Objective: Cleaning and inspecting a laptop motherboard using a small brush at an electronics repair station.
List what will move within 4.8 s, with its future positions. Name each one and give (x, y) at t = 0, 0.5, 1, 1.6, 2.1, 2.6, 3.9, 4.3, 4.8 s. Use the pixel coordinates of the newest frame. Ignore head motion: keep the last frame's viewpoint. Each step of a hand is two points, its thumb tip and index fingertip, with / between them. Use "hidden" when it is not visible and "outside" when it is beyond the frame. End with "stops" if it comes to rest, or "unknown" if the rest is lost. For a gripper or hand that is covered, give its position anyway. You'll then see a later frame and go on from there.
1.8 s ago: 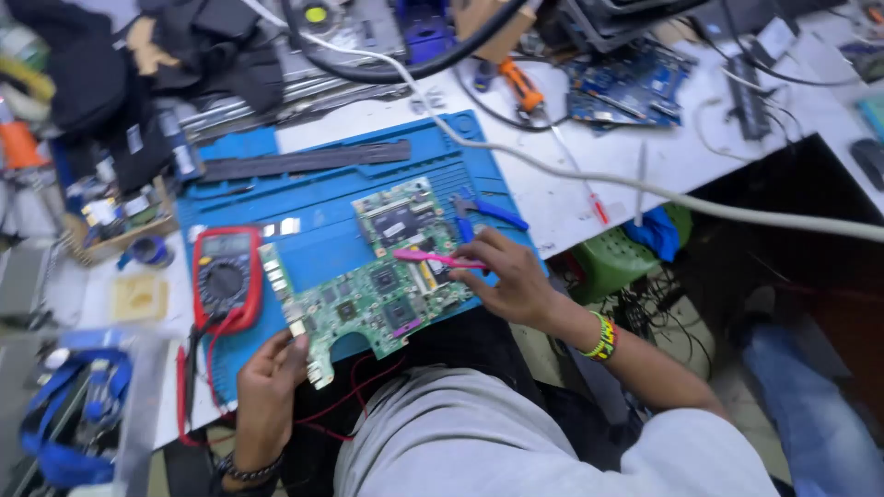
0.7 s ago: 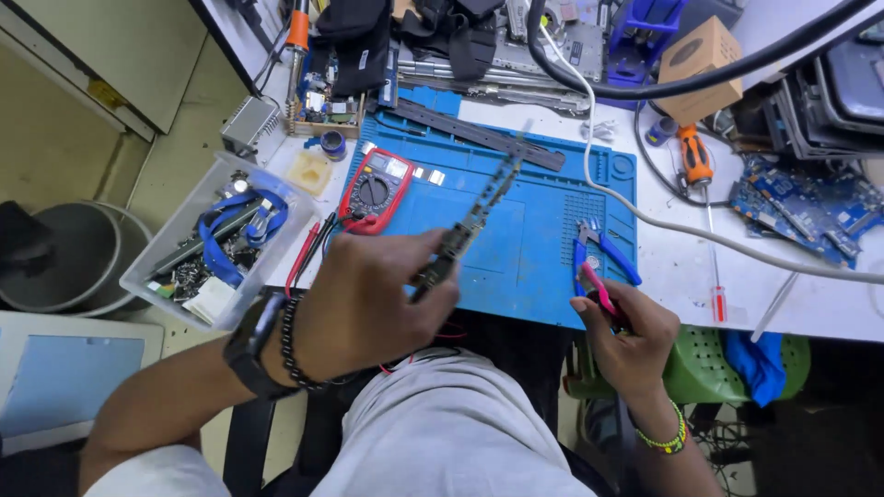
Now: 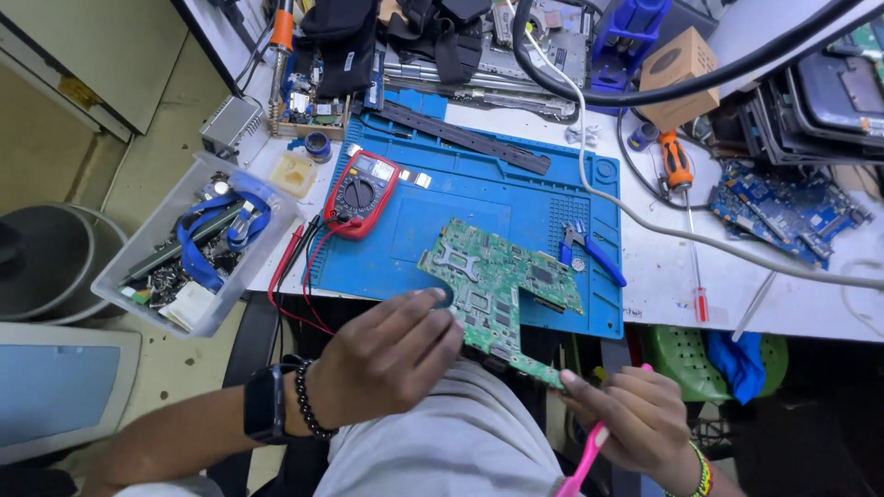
green laptop motherboard: (495, 283) (456, 290) (444, 283) (437, 281) (433, 276) (437, 281) (433, 276) (433, 276) (440, 283)
pink toothbrush: (594, 445) (473, 451) (484, 367) (472, 254) (475, 251) (484, 231) (475, 229) (474, 224) (479, 244)
left hand: (463, 334)/(458, 329) (384, 352)/(397, 299) (388, 327)/(343, 343) (390, 327)/(370, 343) (391, 323)/(359, 341) (390, 331)/(379, 342) (391, 324)/(367, 341) (388, 328)/(366, 343) (360, 349)/(348, 381)
right hand: (563, 395)/(567, 370) (450, 401)/(467, 409) (481, 378)/(483, 348) (501, 274)/(495, 270) (505, 273)/(497, 270) (512, 252)/(505, 249) (495, 249)/(491, 247) (496, 240)/(494, 245) (504, 267)/(498, 263)

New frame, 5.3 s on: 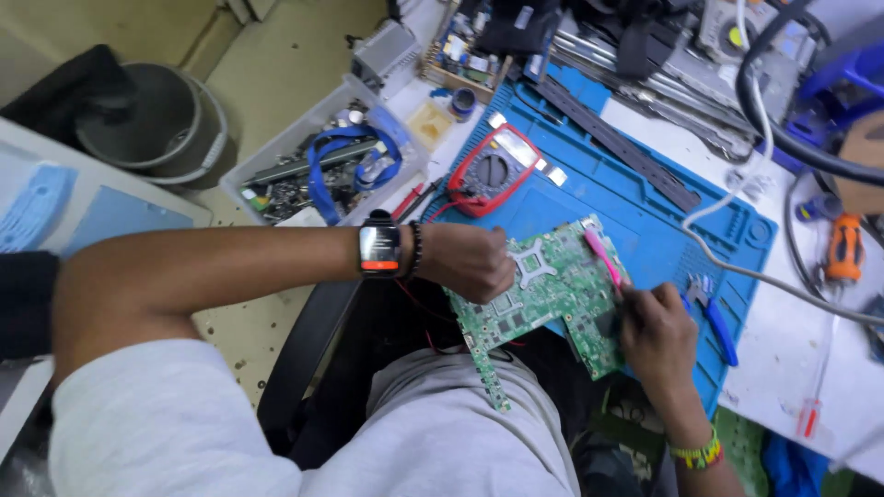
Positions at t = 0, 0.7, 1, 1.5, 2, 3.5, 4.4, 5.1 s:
pink toothbrush: (606, 261) (590, 271) (591, 274) (608, 266) (589, 291) (615, 271) (617, 272) (623, 286)
left hand: (493, 270)/(495, 263) (506, 276)/(489, 273) (505, 272)/(473, 273) (509, 291)/(513, 284) (493, 331)/(467, 294) (497, 294)/(517, 301) (499, 292)/(513, 293) (466, 309)/(432, 299)
right hand: (626, 302)/(624, 296) (610, 309)/(610, 298) (606, 311)/(610, 300) (628, 302)/(626, 295) (604, 327)/(607, 318) (628, 306)/(633, 300) (631, 309)/(636, 304) (640, 321)/(642, 322)

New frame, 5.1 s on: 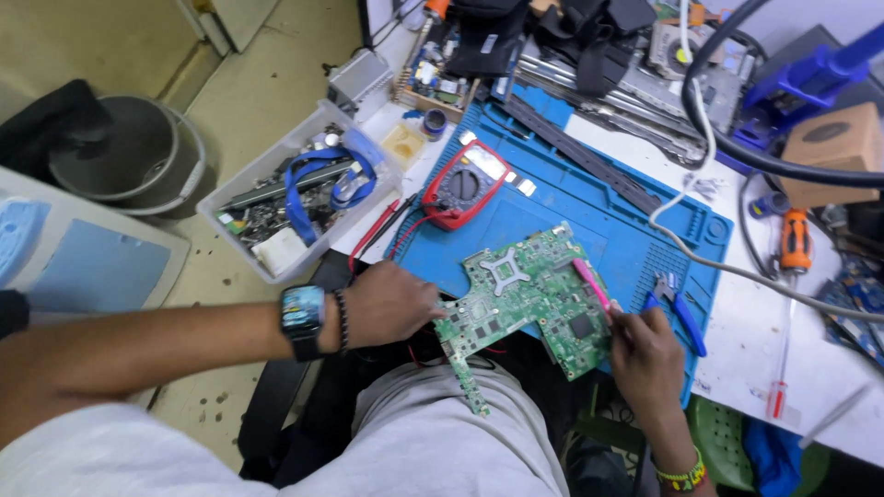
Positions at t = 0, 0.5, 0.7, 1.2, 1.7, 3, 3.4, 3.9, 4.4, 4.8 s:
pink toothbrush: (595, 287) (575, 309) (590, 296) (556, 331) (568, 326) (544, 314) (520, 317) (535, 286) (500, 308) (515, 299)
left hand: (446, 320)/(413, 312) (445, 342)/(450, 331) (450, 331)/(444, 345) (453, 333)/(455, 340) (458, 331)/(463, 335) (448, 311)/(447, 325) (440, 306)/(444, 325) (433, 304)/(442, 328) (436, 302)/(440, 324) (441, 303)/(440, 325)
right hand: (613, 320)/(615, 321) (594, 344)/(594, 336) (606, 330)/(608, 322) (577, 365)/(579, 355) (588, 365)/(582, 355) (562, 345)/(563, 344) (539, 349)/(540, 347) (552, 313)/(554, 315) (521, 339)/(524, 337) (534, 325)/(536, 325)

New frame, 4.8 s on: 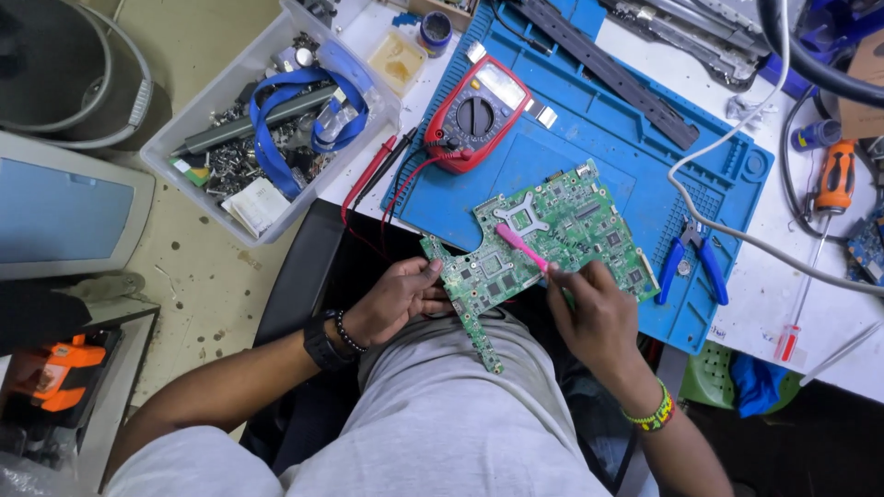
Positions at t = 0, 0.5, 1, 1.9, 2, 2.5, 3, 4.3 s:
green laptop motherboard: (533, 246) (532, 247) (532, 248) (530, 244) (532, 247) (532, 246) (533, 246) (552, 240)
pink toothbrush: (528, 251) (479, 295) (474, 296) (478, 289) (476, 280) (477, 287) (481, 302) (521, 320)
left hand: (445, 258)/(443, 280) (423, 243)/(447, 266) (411, 238)/(449, 260) (404, 233)/(429, 248) (409, 237)/(446, 249) (407, 233)/(433, 246) (414, 237)/(437, 238) (456, 260)/(470, 232)
right hand: (548, 280)/(550, 280) (509, 324)/(506, 309) (502, 327)/(503, 313) (503, 320)/(505, 309) (500, 313)/(501, 297) (499, 320)/(503, 308) (504, 334)/(508, 326) (547, 351)/(550, 340)

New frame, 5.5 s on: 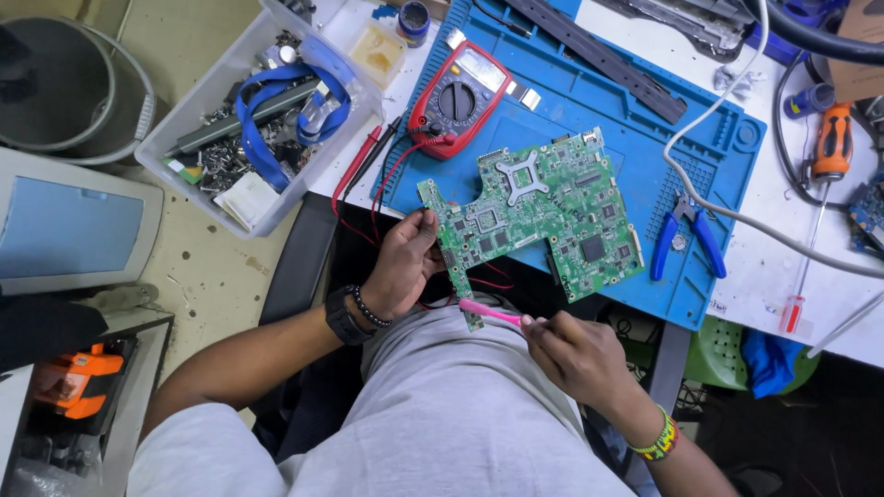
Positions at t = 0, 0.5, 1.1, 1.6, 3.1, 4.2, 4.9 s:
pink toothbrush: (497, 315) (491, 310) (565, 231) (557, 244) (619, 199) (596, 162) (615, 173)
left hand: (436, 217)/(431, 232) (431, 216)/(435, 226) (429, 214)/(434, 227) (430, 215)/(431, 231) (439, 205)/(441, 221) (436, 214)/(442, 220) (440, 201)/(445, 213)
right hand: (525, 337)/(532, 334) (525, 333)/(526, 332) (580, 263)/(582, 263) (573, 280)/(575, 281) (638, 230)/(634, 240) (608, 193)/(612, 202) (630, 199)/(629, 213)

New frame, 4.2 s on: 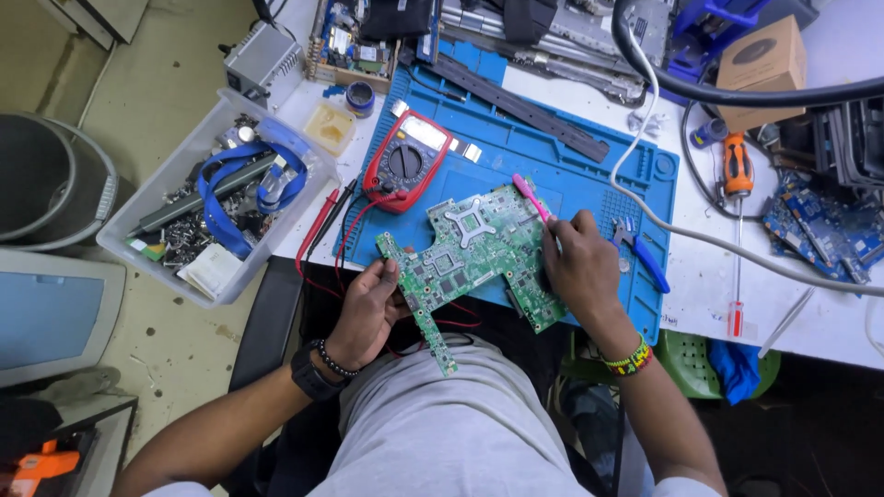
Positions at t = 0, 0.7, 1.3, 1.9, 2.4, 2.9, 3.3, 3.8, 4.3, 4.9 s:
pink toothbrush: (535, 202) (552, 210) (511, 202) (557, 271) (564, 266) (569, 266) (549, 275) (558, 264) (573, 272) (580, 263)
right hand: (549, 227)/(554, 235) (568, 231)/(571, 243) (524, 229)/(529, 235) (573, 304)/(575, 303) (578, 296)/(583, 300) (585, 293)/(589, 297) (565, 308)/(569, 306) (576, 291)/(581, 295) (587, 302)/(592, 307) (593, 289)/(595, 293)

